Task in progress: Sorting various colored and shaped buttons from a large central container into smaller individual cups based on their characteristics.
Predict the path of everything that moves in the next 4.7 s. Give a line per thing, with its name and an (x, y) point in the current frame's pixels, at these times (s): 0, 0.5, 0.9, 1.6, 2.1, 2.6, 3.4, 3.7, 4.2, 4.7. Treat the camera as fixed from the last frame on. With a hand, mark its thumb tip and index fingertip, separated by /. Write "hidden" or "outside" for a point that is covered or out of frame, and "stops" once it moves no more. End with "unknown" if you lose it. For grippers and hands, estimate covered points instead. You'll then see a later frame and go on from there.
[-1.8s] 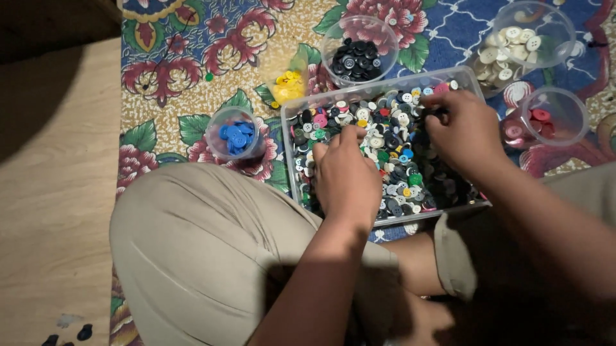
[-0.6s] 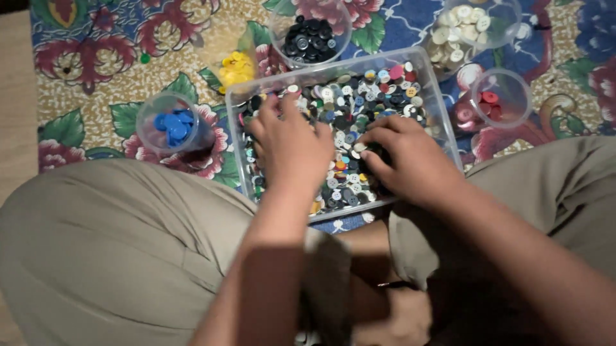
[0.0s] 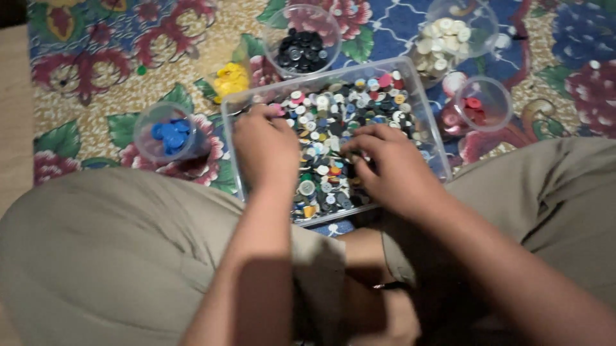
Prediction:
white button: hidden hidden (333, 123) (354, 120) hidden hidden hidden hidden hidden hidden
left hand: (272, 122)/(280, 121) (281, 122)/(277, 115) (281, 115)/(275, 111) (323, 135)/(320, 130) (324, 149)/(323, 132) (334, 176)/(322, 155) (338, 172)/(330, 145) (334, 177)/(330, 149) (332, 185)/(337, 171) (342, 192)/(349, 194)
right hand: (356, 162)/(347, 152) (340, 160)/(334, 147) (334, 128)/(332, 112) (361, 119)/(362, 113) (470, 29)/(446, 37) (348, 169)/(357, 137) (354, 169)/(351, 142) (354, 181)/(351, 160) (356, 168)/(355, 155) (364, 165)/(362, 153)

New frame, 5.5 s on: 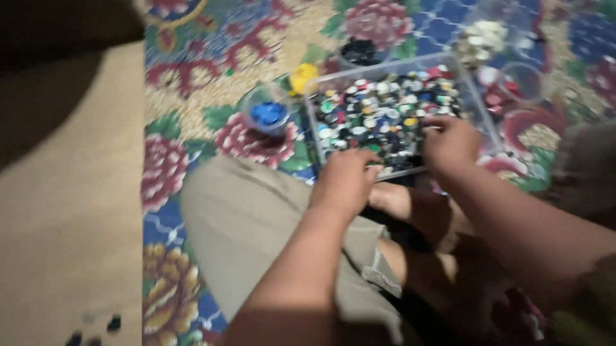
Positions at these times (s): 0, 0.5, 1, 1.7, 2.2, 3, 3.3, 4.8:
left hand: (375, 172)/(376, 165) (363, 168)/(362, 143) (360, 174)/(358, 147) (387, 172)/(363, 142) (374, 168)/(364, 148) (364, 150)/(365, 129) (363, 155)/(364, 134) (361, 160)/(360, 142)
right hand: (428, 135)/(423, 128) (400, 152)/(402, 134) (405, 145)/(406, 137) (401, 152)/(402, 151) (418, 129)/(415, 122) (430, 116)/(431, 103) (419, 110)/(421, 103) (429, 111)/(425, 107)

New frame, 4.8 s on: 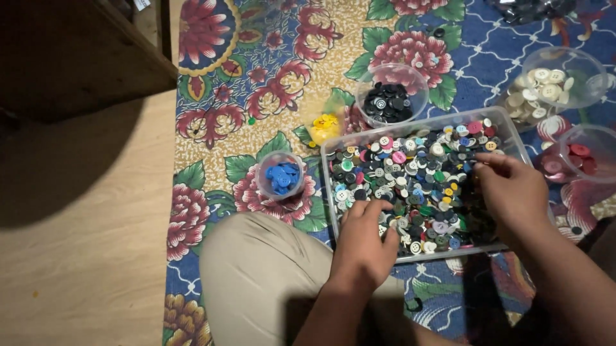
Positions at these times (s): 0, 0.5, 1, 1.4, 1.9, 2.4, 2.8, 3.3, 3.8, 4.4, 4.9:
black button: hidden (448, 167) (425, 149) hidden hidden hidden hidden hidden hidden hidden hidden
left hand: (390, 232)/(390, 208) (386, 233)/(388, 209) (385, 235)/(386, 210) (384, 237)/(387, 210) (394, 230)/(395, 207) (402, 225)/(399, 184) (406, 226)/(403, 190) (395, 237)/(395, 203) (390, 236)/(390, 209) (401, 230)/(398, 203) (420, 232)/(417, 203)
right hand: (482, 170)/(477, 161) (449, 174)/(456, 170) (429, 154)/(426, 153) (446, 111)/(440, 100) (455, 220)/(435, 226) (494, 198)/(477, 178) (442, 222)/(444, 199) (421, 212)/(422, 197) (393, 199)/(390, 182) (438, 196)/(468, 166) (429, 194)/(425, 179)

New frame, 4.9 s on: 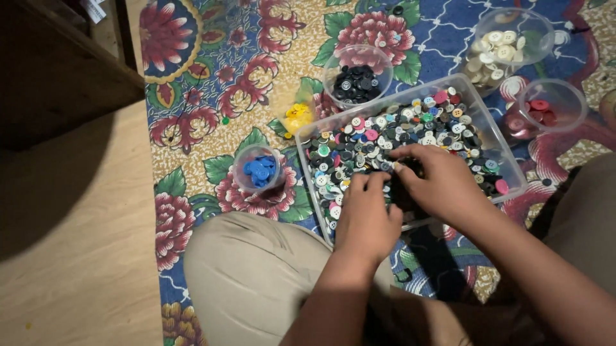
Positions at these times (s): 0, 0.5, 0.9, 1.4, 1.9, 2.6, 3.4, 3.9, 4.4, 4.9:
black button: hidden hidden hidden hidden (450, 164) (399, 93) hidden hidden hidden hidden
left hand: (392, 210)/(388, 182) (387, 211)/(383, 182) (385, 214)/(383, 183) (385, 214)/(382, 183) (384, 215)/(381, 183) (393, 197)/(387, 168) (383, 185)/(391, 148) (363, 207)/(360, 176) (384, 223)/(364, 178) (381, 182)/(355, 164)
right hand: (399, 171)/(394, 158) (415, 179)/(423, 145) (400, 188)/(397, 151) (441, 184)/(423, 141) (457, 179)/(458, 161) (406, 82)/(399, 96) (481, 147)/(465, 134) (434, 177)/(442, 169) (454, 192)/(469, 188) (383, 156)/(391, 130)

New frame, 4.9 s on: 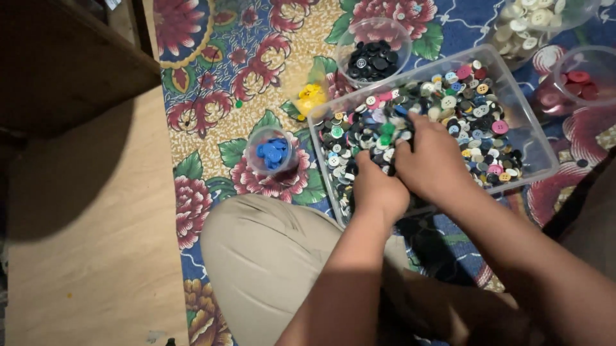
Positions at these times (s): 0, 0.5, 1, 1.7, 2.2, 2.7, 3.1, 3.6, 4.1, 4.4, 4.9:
black button: hidden hidden hidden (457, 135) (413, 56) hidden hidden hidden hidden hidden hidden
black button: hidden hidden hidden hidden hidden hidden hidden (448, 152) (419, 127) (379, 50) hidden
left hand: (399, 171)/(372, 152) (376, 174)/(361, 154) (398, 196)/(379, 163) (395, 200)/(376, 170) (405, 192)/(393, 165) (366, 203)/(364, 180) (368, 202)/(365, 182) (380, 208)/(372, 181) (382, 213)/(372, 186) stops
right hand: (401, 143)/(411, 115) (483, 153)/(491, 160) (451, 158)/(459, 136) (464, 135)/(460, 133) (424, 51)/(419, 54) (410, 173)/(413, 151) (484, 154)/(476, 136) (452, 153)/(459, 153) (424, 124)/(420, 135) (408, 41)/(404, 52) (476, 141)/(472, 126)

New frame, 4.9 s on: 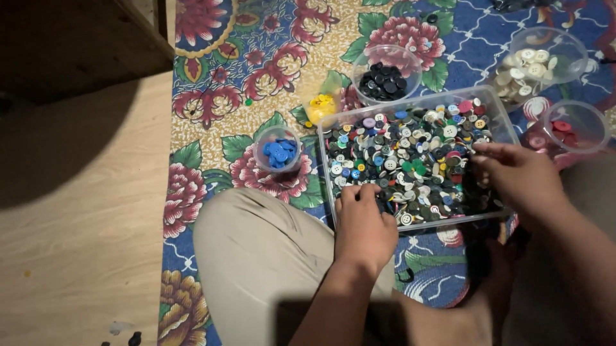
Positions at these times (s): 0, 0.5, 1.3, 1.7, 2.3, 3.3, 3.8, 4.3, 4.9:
black button: hidden (437, 157) (439, 130) hidden hidden hidden hidden hidden hidden
left hand: (382, 217)/(379, 193) (382, 217)/(378, 192) (382, 215)/(379, 192) (382, 214)/(379, 192) (382, 217)/(380, 194) (383, 218)/(380, 195) (385, 216)/(378, 193) (392, 230)/(378, 199) (395, 221)/(379, 184)
right hand: (478, 163)/(476, 150) (442, 167)/(443, 155) (446, 131)/(439, 131) (453, 54)/(442, 50) (428, 201)/(430, 178) (410, 161)/(409, 147) (440, 187)/(437, 158) (434, 212)/(441, 170) (474, 167)/(478, 157)

